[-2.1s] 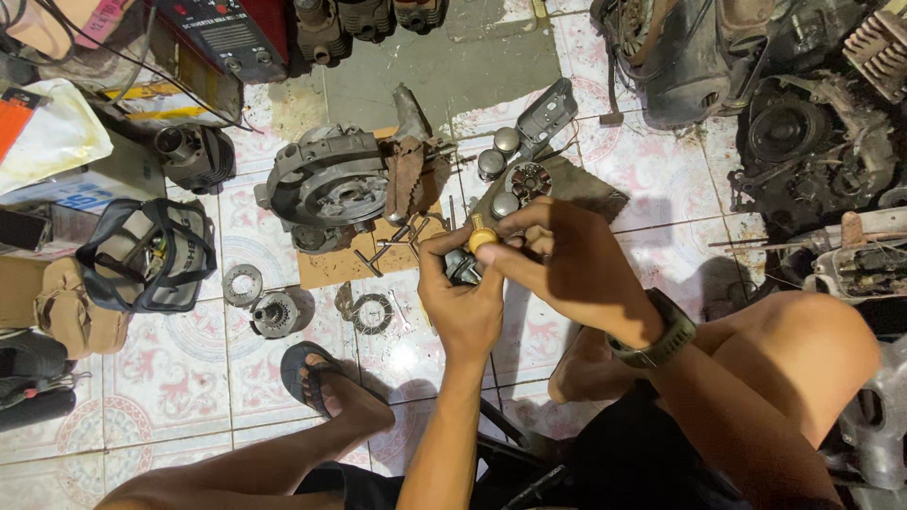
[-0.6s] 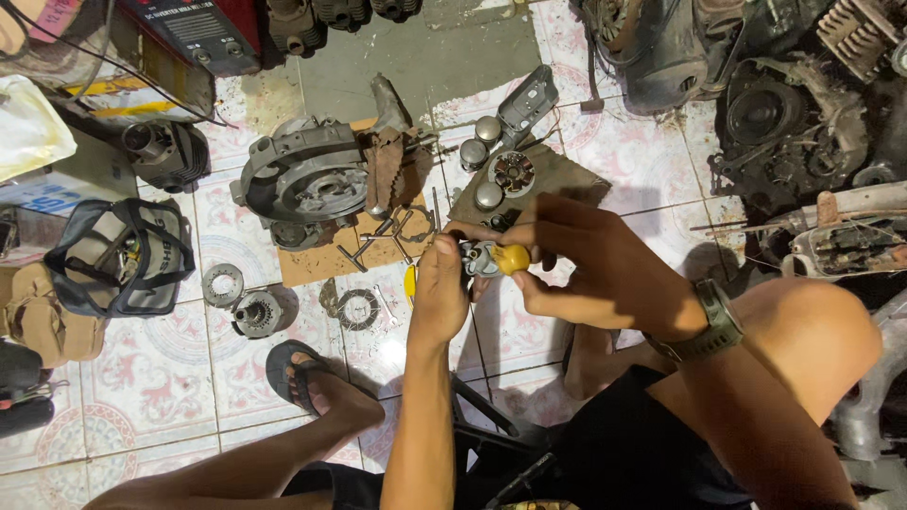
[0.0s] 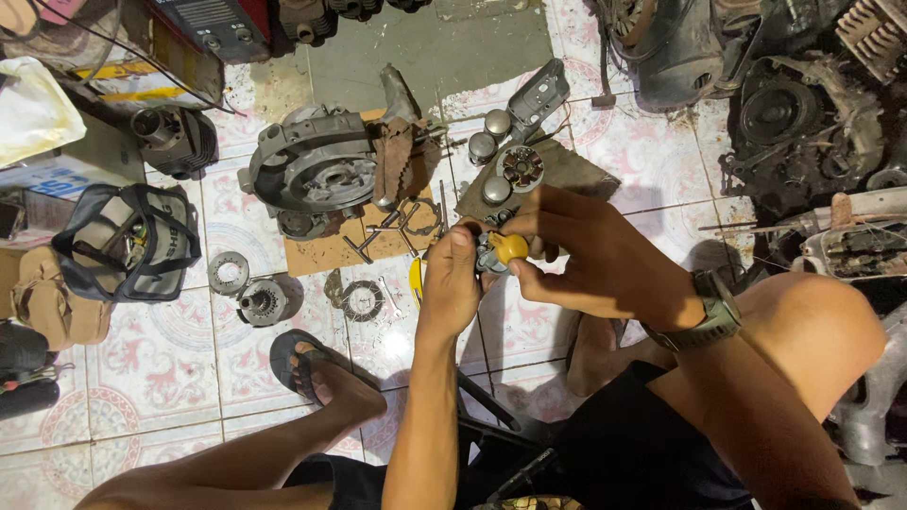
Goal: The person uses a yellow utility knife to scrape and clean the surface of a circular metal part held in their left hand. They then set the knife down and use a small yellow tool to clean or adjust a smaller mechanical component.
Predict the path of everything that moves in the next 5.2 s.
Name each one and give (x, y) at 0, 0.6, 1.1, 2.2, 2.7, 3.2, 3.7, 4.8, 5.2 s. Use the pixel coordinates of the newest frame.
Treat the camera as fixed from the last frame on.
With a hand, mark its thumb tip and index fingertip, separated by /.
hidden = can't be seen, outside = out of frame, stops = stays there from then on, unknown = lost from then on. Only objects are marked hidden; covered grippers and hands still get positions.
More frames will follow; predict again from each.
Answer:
small grey metal carburetor part: (486, 255) (492, 253) (501, 240) (503, 242) (503, 244) (503, 251) (504, 252) (505, 253) (493, 243)
yellow plastic carburetor float: (510, 248) (528, 246) (539, 236) (539, 234) (536, 235) (539, 242) (541, 242) (532, 242) (526, 227)
left hand: (461, 239)/(492, 259) (515, 269)/(514, 241) (520, 263)/(523, 252) (524, 250)/(519, 228) (527, 256)/(522, 239) (532, 267)/(520, 249) (531, 263)/(525, 250) (537, 262)/(527, 253) (527, 247)/(512, 235)
right hand: (512, 268)/(503, 249) (529, 271)/(520, 244) (534, 250)/(544, 251) (544, 258)/(563, 258) (544, 258)/(548, 251) (553, 263)/(554, 263) (553, 262)/(564, 264) (540, 245)/(538, 257) (552, 191)/(528, 191)

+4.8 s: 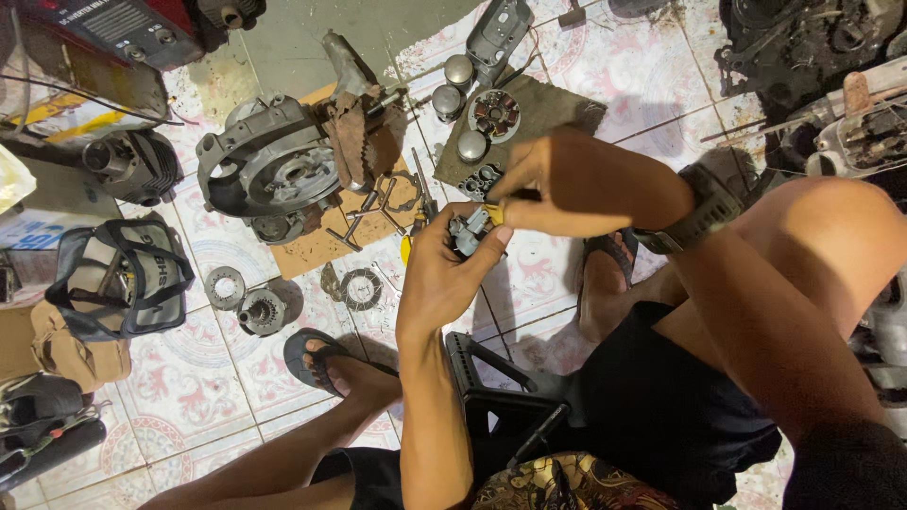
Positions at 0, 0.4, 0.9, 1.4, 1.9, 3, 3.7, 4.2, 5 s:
small grey metal carburetor part: (469, 231) (451, 224) (447, 226) (444, 228) (443, 230) (437, 227) stops
yellow plastic carburetor float: (495, 214) (484, 199) (467, 201) (459, 207) hidden (446, 203) (451, 189) (454, 192) (458, 191)
left hand: (504, 234)/(494, 225) (487, 223)/(471, 210) (486, 224)/(470, 213) (480, 225)/(471, 213) (478, 224)/(459, 210) (471, 221)/(437, 202) (463, 224)/(434, 204) (459, 227)/(436, 202) (463, 241)/(438, 202)
right hand: (502, 217)/(505, 228) (500, 155)/(470, 162) (490, 183)/(456, 183) (473, 203)/(471, 191) (468, 214)/(476, 202) (460, 245)/(453, 214) (458, 243)/(445, 217) (454, 244)/(444, 223) (465, 240)/(451, 225)

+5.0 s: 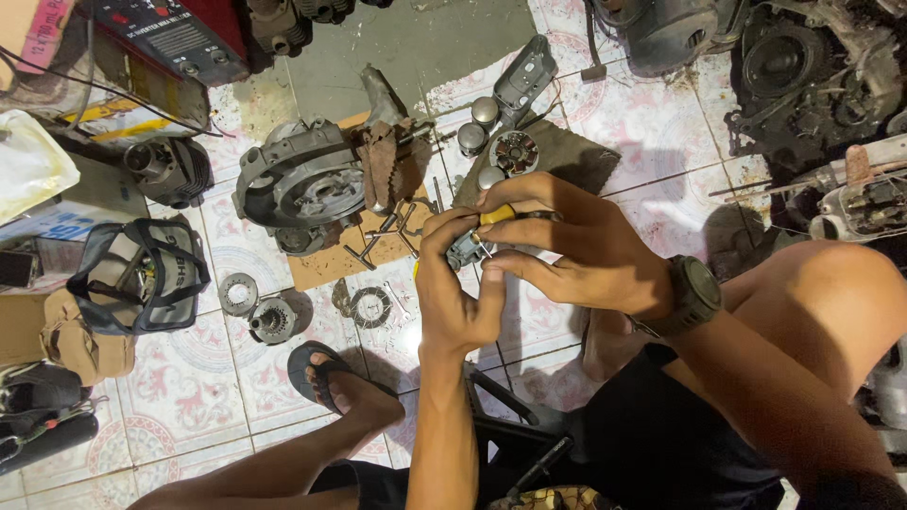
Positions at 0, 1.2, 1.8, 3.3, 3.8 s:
small grey metal carburetor part: (466, 251) (464, 256) (462, 247) (487, 245) (485, 247)
yellow plastic carburetor float: (496, 215) (490, 242) (496, 231) (508, 203) (510, 203)
left hand: (493, 261)/(472, 225) (486, 265)/(469, 236) (472, 251)/(466, 228) (469, 258)/(474, 223) (462, 252)/(486, 227)
right hand: (498, 260)/(487, 245) (513, 253)/(501, 244) (507, 243)/(494, 228) (508, 227)/(498, 189) (513, 218)/(507, 188)

